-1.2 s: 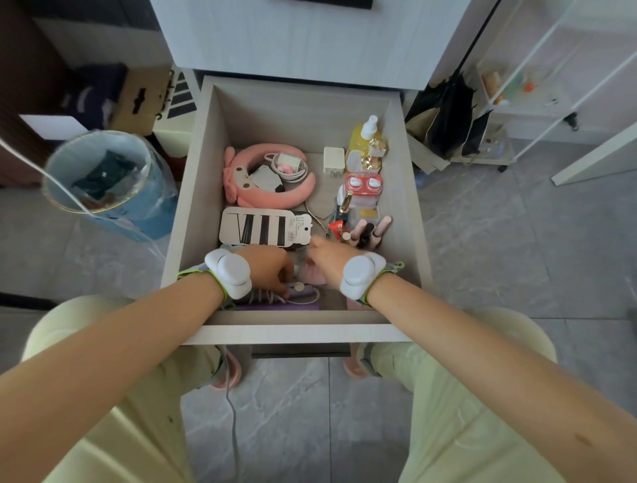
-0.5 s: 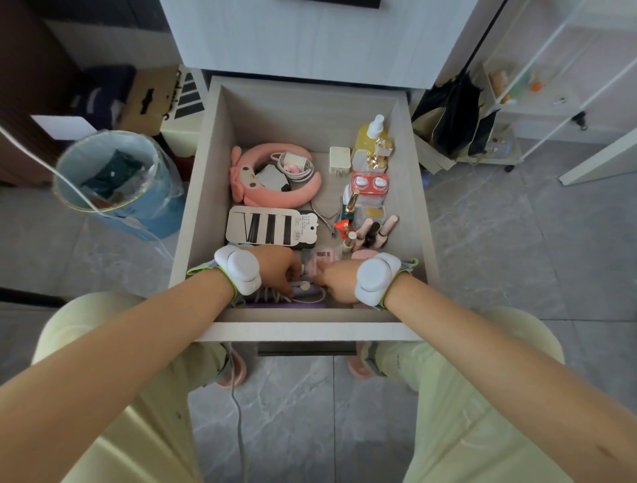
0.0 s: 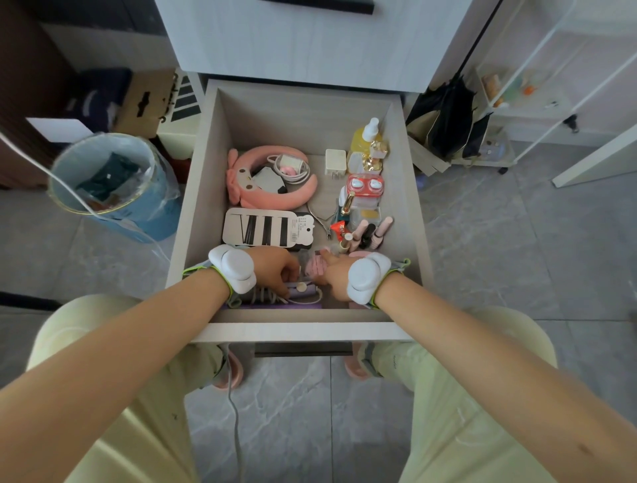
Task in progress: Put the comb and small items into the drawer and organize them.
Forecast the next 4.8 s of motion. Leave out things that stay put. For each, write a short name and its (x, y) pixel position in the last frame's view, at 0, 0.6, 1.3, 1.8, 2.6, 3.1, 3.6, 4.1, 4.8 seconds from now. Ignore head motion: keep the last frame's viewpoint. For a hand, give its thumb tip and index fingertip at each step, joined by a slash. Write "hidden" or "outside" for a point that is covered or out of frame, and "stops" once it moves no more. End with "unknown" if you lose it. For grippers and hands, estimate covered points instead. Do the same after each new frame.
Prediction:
light blue comb: hidden (296, 270) (274, 270) (274, 269) (277, 274) (270, 272) stops
left hand: (289, 294)/(292, 283) (288, 293)/(290, 285) (260, 242)/(266, 243) (249, 253)/(253, 245) (265, 259)/(255, 251) (256, 263)/(255, 263) (246, 263)/(250, 262) (246, 241)/(255, 240) (259, 247)/(265, 238)
right hand: (326, 283)/(307, 264) (329, 282)/(306, 267) (323, 276)/(303, 262) (322, 278)/(293, 265) (294, 259)/(294, 230) (302, 258)/(291, 242) (291, 282)/(287, 267) (291, 288)/(282, 274) (288, 293)/(284, 283)

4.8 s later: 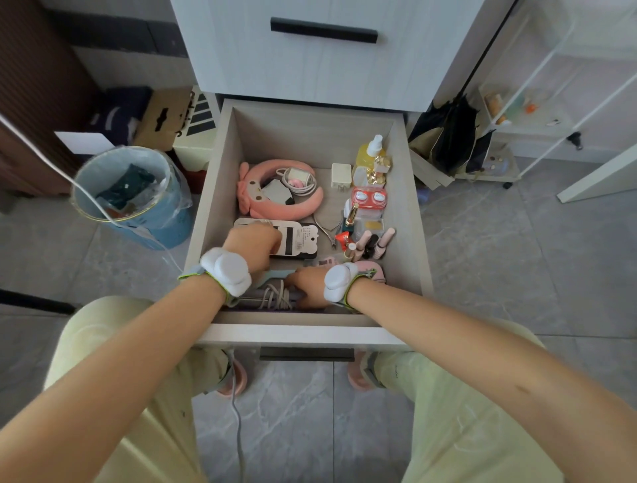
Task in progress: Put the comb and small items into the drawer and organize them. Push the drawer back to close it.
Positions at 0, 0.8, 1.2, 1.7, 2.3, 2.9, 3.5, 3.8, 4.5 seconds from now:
light wood drawer with black handle: (310, 228) (310, 228) (310, 228) (308, 253) (311, 248) (310, 183) (310, 130) (312, 127) (312, 123)
left hand: (267, 255)/(272, 247) (252, 261)/(254, 266) (254, 281)/(247, 284) (280, 353)/(299, 314) (271, 319)/(311, 291) (286, 210)/(311, 200) (286, 131)/(305, 130) (281, 141)/(282, 131) (281, 120)/(278, 109)
right hand: (294, 300)/(290, 290) (290, 292)/(290, 277) (318, 263)/(312, 261) (320, 348)/(335, 363) (356, 336)/(344, 335) (332, 215)/(349, 231) (330, 152)/(344, 165) (331, 132)/(348, 142) (341, 109)/(343, 129)

